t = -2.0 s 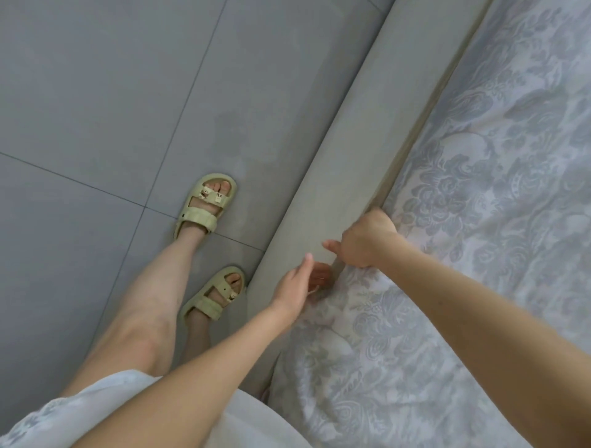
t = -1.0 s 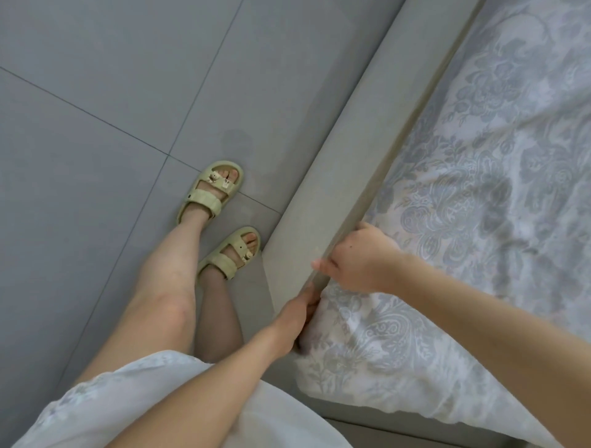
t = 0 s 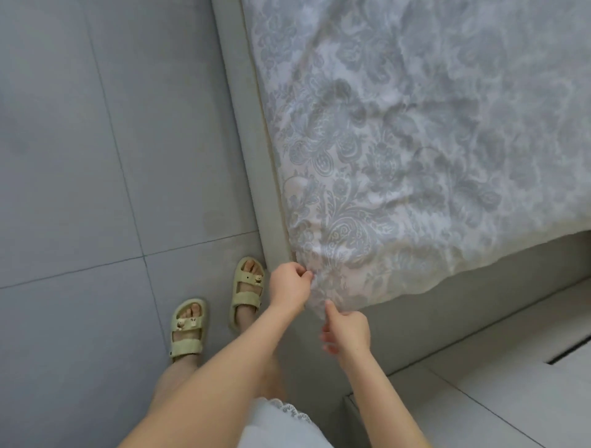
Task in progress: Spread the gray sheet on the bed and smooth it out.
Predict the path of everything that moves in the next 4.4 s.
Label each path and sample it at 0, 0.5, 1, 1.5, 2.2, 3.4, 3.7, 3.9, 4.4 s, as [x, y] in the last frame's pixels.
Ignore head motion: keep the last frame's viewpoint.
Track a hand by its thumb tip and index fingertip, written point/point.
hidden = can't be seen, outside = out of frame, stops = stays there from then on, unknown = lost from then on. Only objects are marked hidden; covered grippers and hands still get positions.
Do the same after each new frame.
gray floral bed sheet: [416, 139] [406, 157] [478, 156] [523, 135] [536, 105] [590, 86] outside outside outside
left hand: [310, 270]/[309, 285] [301, 279]/[295, 289] [414, 263]/[415, 253] [458, 246]/[444, 241] [491, 222]/[489, 214] [565, 206]/[561, 200] [573, 211]/[568, 207] [589, 209]/[585, 204] outside
right hand: [329, 298]/[322, 324] [318, 314]/[315, 327] [408, 315]/[403, 313] [450, 265]/[436, 271] [493, 257]/[476, 266] [540, 244]/[539, 254] [545, 250]/[547, 258] [575, 225]/[557, 236] [561, 237]/[557, 244]

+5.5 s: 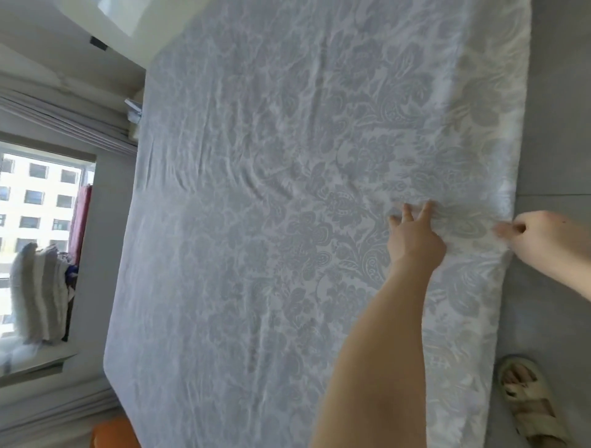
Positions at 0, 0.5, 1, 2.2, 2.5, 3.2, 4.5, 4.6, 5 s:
gray floral bed sheet: [305, 212] [293, 184] [291, 154] [308, 20] outside outside outside outside outside
right hand: [493, 220]/[516, 247] [474, 145]/[485, 161] [500, 134]/[518, 149] outside outside outside outside outside outside

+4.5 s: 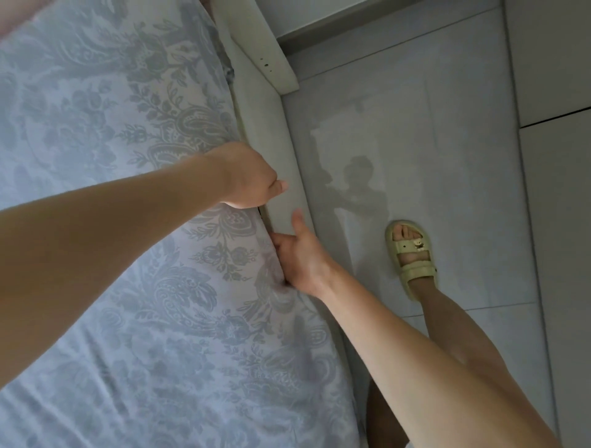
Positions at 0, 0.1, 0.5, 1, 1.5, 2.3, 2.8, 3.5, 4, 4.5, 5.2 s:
gray floral bed sheet: [162, 268] [166, 271] [169, 299] [188, 373] [179, 389] [204, 402] [211, 428] outside outside outside outside
left hand: [291, 181]/[259, 181] [293, 180]/[265, 177] [321, 215]/[287, 212] [323, 282]/[300, 262] [324, 318]/[288, 308] [331, 313]/[289, 315] [326, 337]/[296, 332] [337, 354]/[307, 342] [335, 376]/[309, 390] [338, 420]/[311, 394] outside/[320, 436]
right hand: [293, 207]/[247, 233] [323, 218]/[278, 236] [296, 231]/[256, 259] [314, 332]/[303, 310] [323, 311]/[278, 323] [324, 325]/[279, 349] [329, 338]/[288, 361] [348, 398]/[324, 387] [336, 412]/[304, 399] [333, 399]/[290, 420] outside

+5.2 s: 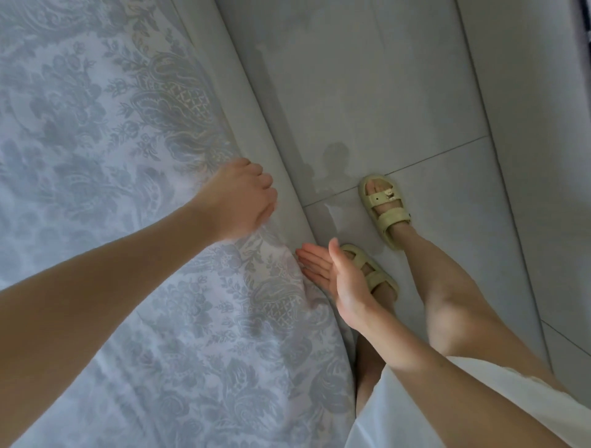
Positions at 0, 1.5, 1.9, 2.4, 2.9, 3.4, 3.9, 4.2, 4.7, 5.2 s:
gray floral bed sheet: [171, 296] [168, 284] [200, 315] [254, 390] [256, 441] [235, 411] [243, 415] [249, 428] outside outside
left hand: [273, 197]/[253, 204] [321, 269]/[288, 273] [333, 299]/[299, 300] [328, 291]/[297, 296] [351, 348]/[318, 341] [358, 396]/[330, 389] [372, 404]/[338, 391] [379, 425]/[348, 418] [391, 435]/[366, 435] outside
right hand: [327, 241]/[299, 249] [355, 290]/[324, 296] [341, 318]/[315, 314] [317, 298]/[281, 308] [332, 336]/[296, 362] [374, 401]/[344, 396] [355, 382]/[317, 409] [368, 406]/[332, 435] outside/[374, 447] outside

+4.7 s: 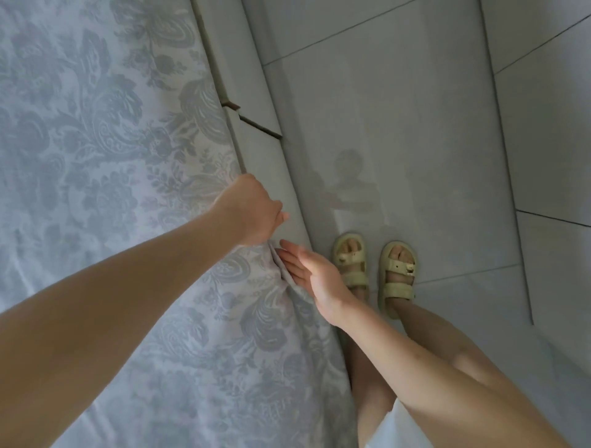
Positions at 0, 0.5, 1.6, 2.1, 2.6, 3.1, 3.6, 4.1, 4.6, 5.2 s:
gray floral bed sheet: [129, 203] [186, 323] [202, 339] [237, 416] outside outside outside outside [96, 434] [153, 447]
left hand: [292, 208]/[264, 212] [296, 244]/[263, 248] [330, 349]/[297, 341] [337, 364]/[296, 356] [330, 391]/[308, 365] outside/[298, 438] outside/[261, 429] [248, 392]/[253, 351] [250, 405]/[266, 364] [259, 401]/[272, 390]
right hand: [298, 249]/[280, 248] [306, 270]/[257, 297] [329, 365]/[301, 357] [332, 371]/[293, 387] [356, 423]/[340, 417] [329, 431]/outside [277, 374]/[291, 375] [298, 340]/[322, 358] [262, 279]/[278, 292] [343, 368]/[331, 371]

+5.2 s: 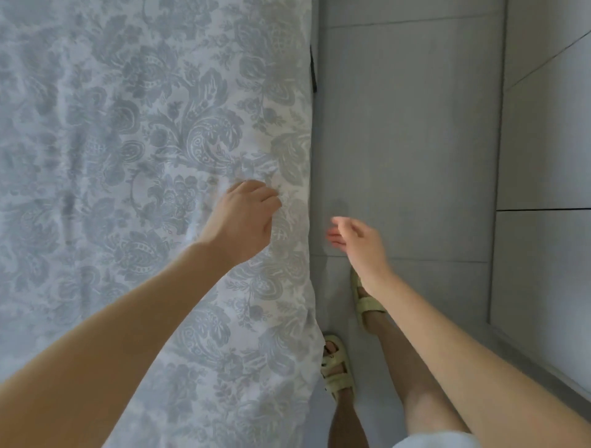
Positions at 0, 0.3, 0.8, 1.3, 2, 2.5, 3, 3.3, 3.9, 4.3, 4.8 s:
gray floral bed sheet: [152, 203] [195, 231] [215, 312] [221, 281] [209, 332] [207, 367] [153, 432] [114, 432] outside outside outside
left hand: [260, 212]/[273, 210] [311, 262]/[296, 257] [315, 274]/[288, 263] [314, 341]/[289, 326] [313, 419]/[290, 399] [317, 402]/[292, 397] [232, 438]/outside outside outside outside outside
right hand: [339, 220]/[327, 223] [315, 316]/[308, 302] [303, 325]/[294, 305] [334, 340]/[285, 346] [325, 428]/[289, 432] [292, 443]/[264, 434] outside outside outside outside [274, 440]/[295, 425]

